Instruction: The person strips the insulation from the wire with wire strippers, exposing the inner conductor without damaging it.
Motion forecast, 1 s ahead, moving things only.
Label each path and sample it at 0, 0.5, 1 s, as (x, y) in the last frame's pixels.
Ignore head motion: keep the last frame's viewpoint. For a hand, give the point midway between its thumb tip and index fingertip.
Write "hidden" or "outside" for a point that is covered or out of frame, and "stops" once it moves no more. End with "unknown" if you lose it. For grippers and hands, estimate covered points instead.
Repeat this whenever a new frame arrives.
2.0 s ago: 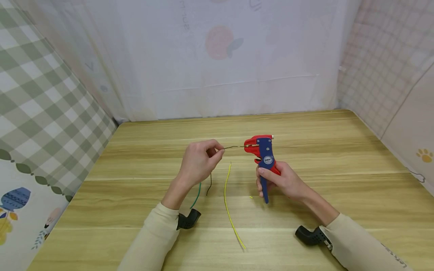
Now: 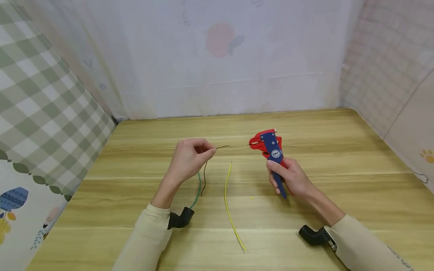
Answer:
black wire: (205, 166) (208, 177) (210, 184)
left hand: (218, 153) (218, 166) (216, 173)

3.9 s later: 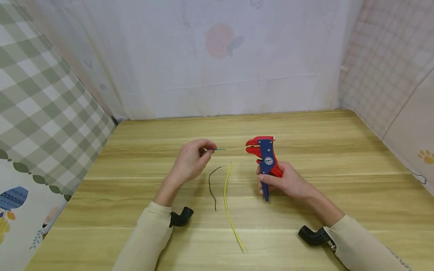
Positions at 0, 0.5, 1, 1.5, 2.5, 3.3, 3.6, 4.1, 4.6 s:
green wire: (205, 153) (214, 149) (217, 151) (220, 154) stops
left hand: (218, 151) (229, 149) (231, 151) (235, 154) stops

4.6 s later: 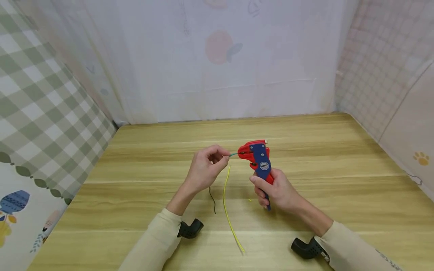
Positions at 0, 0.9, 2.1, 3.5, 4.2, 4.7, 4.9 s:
red and blue wire stripper: (262, 166) (262, 166) (261, 166) (266, 162) (267, 160) stops
green wire: (219, 157) (220, 159) (213, 155) (214, 154) (213, 152) stops
left hand: (234, 158) (234, 158) (228, 153) stops
right hand: (257, 181) (257, 184) (255, 181) (262, 176) (264, 175) stops

